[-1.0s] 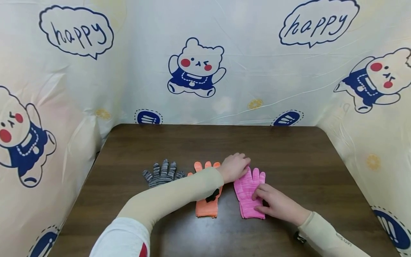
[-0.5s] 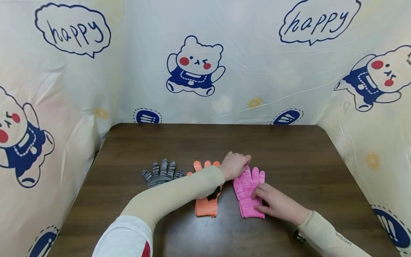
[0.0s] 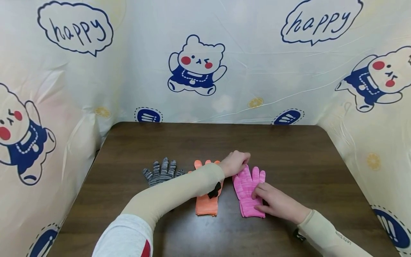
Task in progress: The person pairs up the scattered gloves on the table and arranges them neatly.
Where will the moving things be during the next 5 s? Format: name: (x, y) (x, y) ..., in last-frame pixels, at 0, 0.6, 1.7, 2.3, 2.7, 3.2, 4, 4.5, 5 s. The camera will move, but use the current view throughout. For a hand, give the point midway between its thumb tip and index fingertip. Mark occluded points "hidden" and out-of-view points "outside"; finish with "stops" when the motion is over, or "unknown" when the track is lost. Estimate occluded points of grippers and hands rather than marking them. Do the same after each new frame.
left hand: (240, 165) (237, 164) (233, 168) (235, 168) (235, 170) (236, 169) (235, 176) (233, 178) (233, 178)
right hand: (249, 204) (249, 205) (248, 212) (249, 216) (251, 216) (247, 214) stops

